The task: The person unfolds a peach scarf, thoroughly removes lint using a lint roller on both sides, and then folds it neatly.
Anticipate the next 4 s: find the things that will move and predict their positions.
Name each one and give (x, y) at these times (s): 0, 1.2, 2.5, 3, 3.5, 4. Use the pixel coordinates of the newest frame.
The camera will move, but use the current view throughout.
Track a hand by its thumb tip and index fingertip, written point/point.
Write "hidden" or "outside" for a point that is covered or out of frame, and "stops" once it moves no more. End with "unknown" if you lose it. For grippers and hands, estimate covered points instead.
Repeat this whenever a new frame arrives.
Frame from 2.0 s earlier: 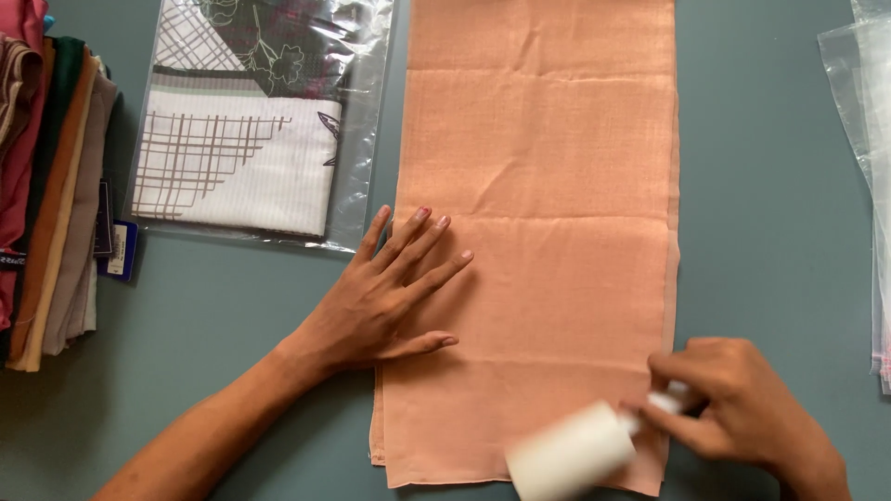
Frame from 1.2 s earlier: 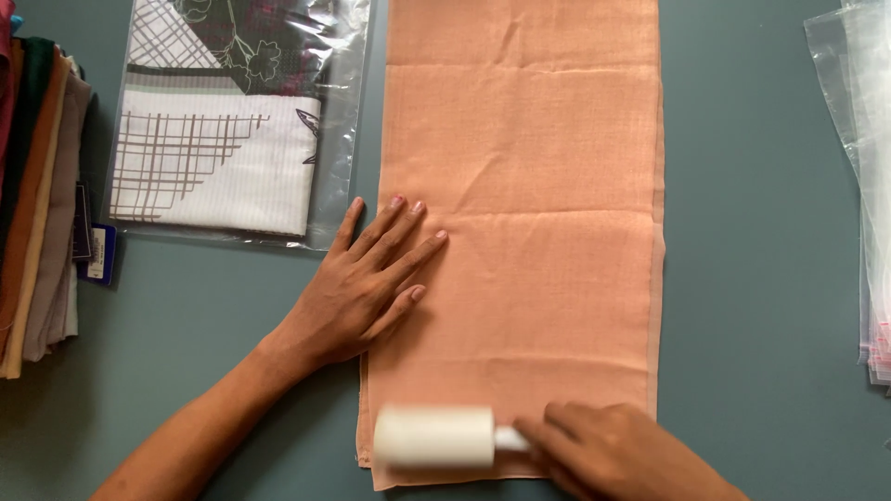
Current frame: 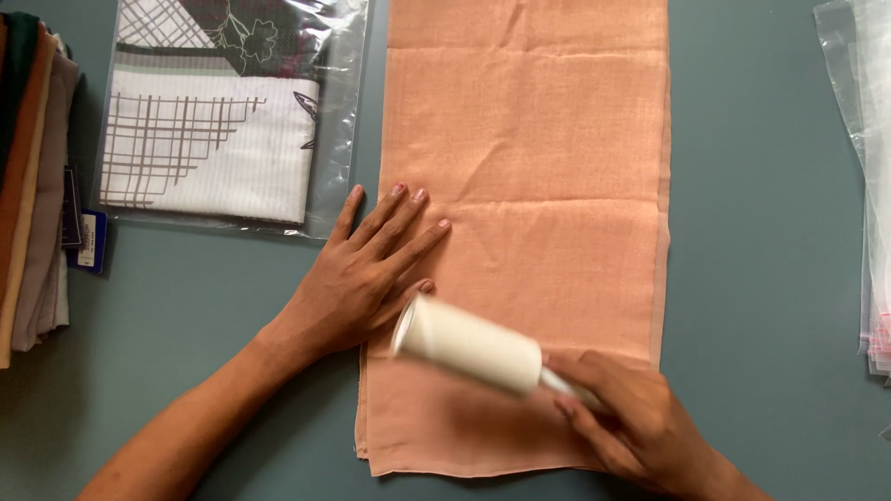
white lint roller: (504, 359) (481, 439) (464, 459) (608, 267) (533, 303) (542, 252)
left hand: (427, 279)/(446, 224) (396, 253)/(413, 194) (396, 253)/(406, 198) (474, 405)/(505, 308) (470, 413)/(491, 322) (470, 407)/(486, 348)
right hand: (561, 406)/(546, 371) (553, 449)/(537, 414) (532, 448)/(526, 423) (637, 276)/(661, 285) (568, 311)/(587, 297) (586, 266)/(617, 254)

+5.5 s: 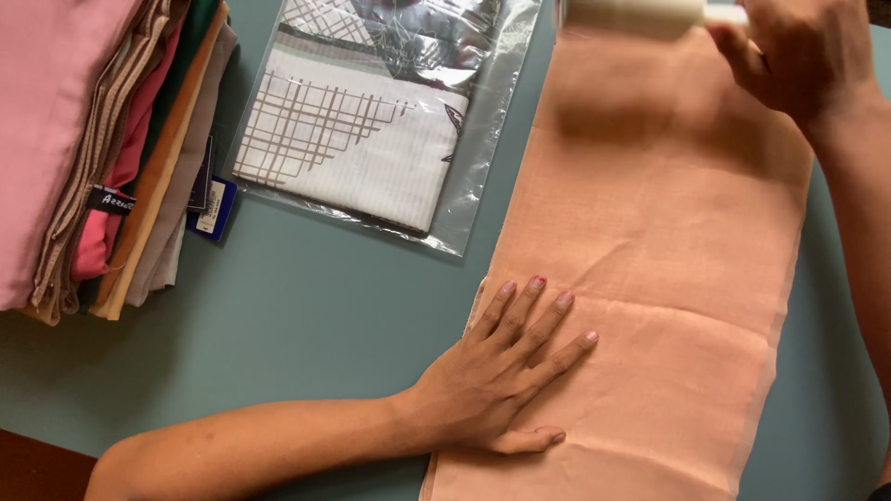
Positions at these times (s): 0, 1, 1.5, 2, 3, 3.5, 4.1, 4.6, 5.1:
white lint roller: (668, 11) (814, 32) (864, 107) (866, 93) (827, 246) (825, 260) (563, 438) (615, 465) (704, 491)
left hand: (566, 436)/(595, 338) (568, 442)/(597, 342) (568, 446)/(597, 345) (565, 443)/(595, 342) (564, 379)/(582, 315) (541, 340)/(576, 313) (532, 299)/(541, 285) stops
right hand: (715, 20)/(763, 15) (839, 48)/outside outside outside (872, 315)/(884, 300) (869, 341)/(865, 308) (649, 493)/(610, 456) outside/(662, 473) (782, 481)/outside

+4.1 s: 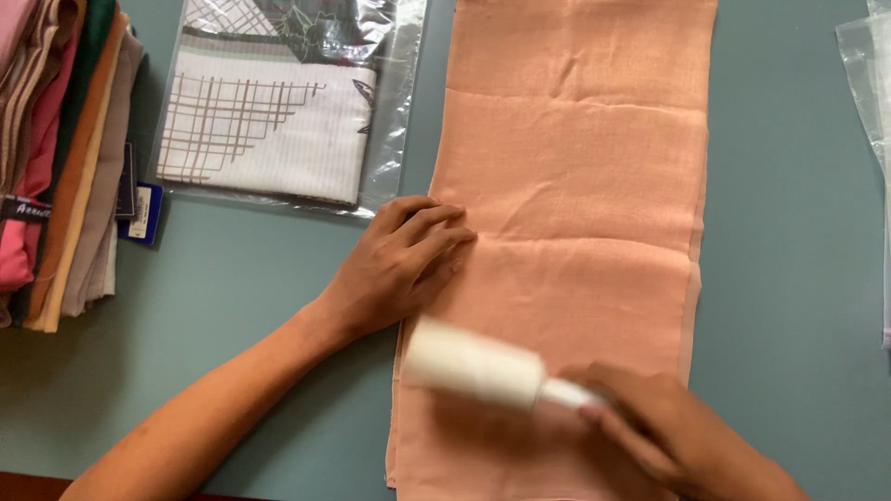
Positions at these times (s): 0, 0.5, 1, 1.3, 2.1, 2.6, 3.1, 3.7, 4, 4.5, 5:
white lint roller: (510, 377) (568, 398) (660, 413) (671, 425) (700, 469) (652, 345) (650, 288) (703, 232) (638, 266) (711, 214) (679, 224)
left hand: (460, 250)/(466, 235) (462, 259)/(467, 237) (461, 257)/(468, 238) (465, 258)/(468, 238) (486, 313)/(489, 233) stops
right hand: (589, 409)/(556, 386) (637, 422)/(611, 397) (724, 387)/(728, 415) (728, 387)/(789, 418) (725, 394)/(781, 422) (736, 299)/(730, 335) (711, 314)/(704, 292) (751, 274)/(753, 260) (696, 295)/(695, 276) (757, 261)/(761, 239) (732, 273)/(732, 245)

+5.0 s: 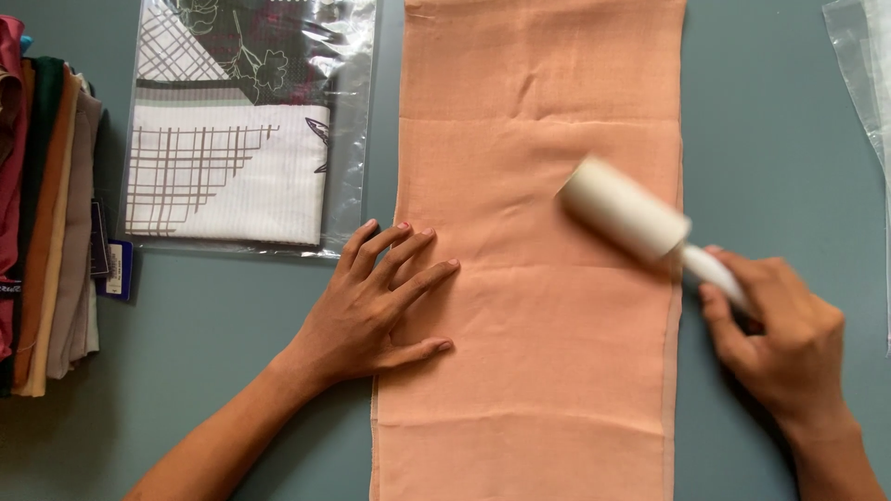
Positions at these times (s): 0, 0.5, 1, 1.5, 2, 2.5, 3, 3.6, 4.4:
white lint roller: (659, 235) (659, 231) (601, 278) (593, 248) (607, 115) (658, 151) (761, 26) outside outside
peach scarf: (536, 266) (536, 266) (536, 266) (536, 266) (532, 265) (515, 265) (515, 265) (519, 262) (528, 259)
right hand: (716, 285)/(715, 256) (716, 285)/(712, 251) (678, 312)/(673, 285) (661, 276)/(663, 249) (675, 143)/(699, 137) (727, 171)/(744, 150) (781, 87)/(807, 74) (671, 30)/(688, 20) outside

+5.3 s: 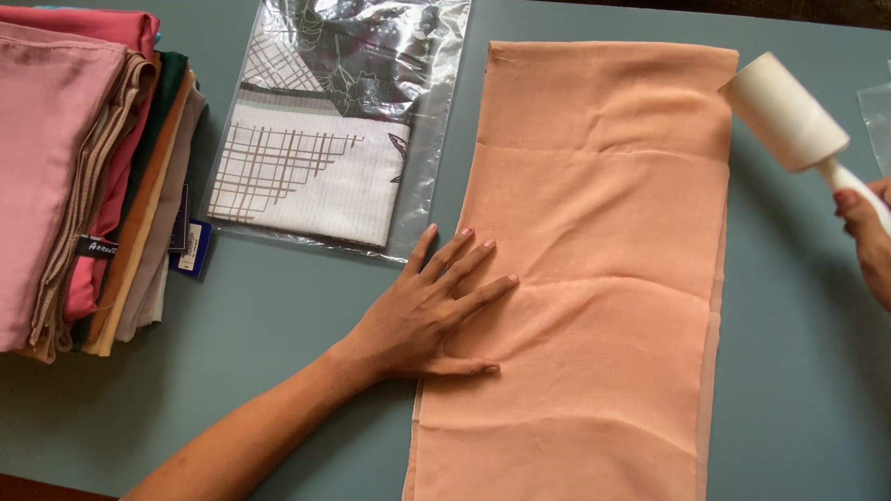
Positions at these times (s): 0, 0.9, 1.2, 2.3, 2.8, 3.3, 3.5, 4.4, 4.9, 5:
white lint roller: (807, 139) (695, 243) (683, 246) (677, 249) (723, 217) (705, 248) (703, 290) (659, 405) outside outside
left hand: (499, 376)/(516, 279) (538, 420)/(533, 378) outside outside outside outside (719, 392)/(707, 374) (626, 293)/(641, 276) stops
right hand: (847, 191)/(848, 206) (747, 270)/(764, 274) (733, 276)/(748, 275) (727, 277)/(747, 281) (776, 270)/(781, 259) (781, 265)/(788, 247) (801, 265)/(787, 277) (723, 338)/(764, 372) (728, 411)/(791, 435) (763, 418)/(829, 452)

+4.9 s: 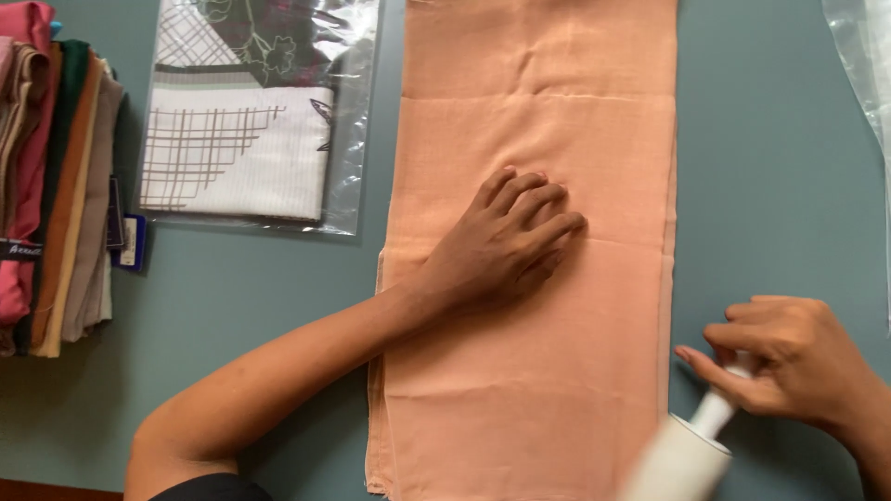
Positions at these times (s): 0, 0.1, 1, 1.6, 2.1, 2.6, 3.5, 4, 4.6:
white lint roller: (692, 443) (739, 463) (611, 419) (494, 460) (496, 465) (685, 445) (719, 461) (672, 444) (612, 37)
left hand: (563, 242)/(576, 223) (563, 238)/(575, 223) (563, 244)/(575, 224) (553, 238)/(562, 225) (551, 237)/(560, 226) (495, 459)/(516, 349) outside/(479, 381) (483, 417)/(500, 311) (473, 399)/(488, 281)
right hand: (684, 351)/(747, 370) (717, 355)/(783, 383) (679, 353)/(715, 386) (563, 481)/(576, 457) (576, 469)/(572, 449) (726, 376)/(764, 400) (736, 362)/(772, 385) (687, 360)/(738, 376) (656, 51)/(684, 48)

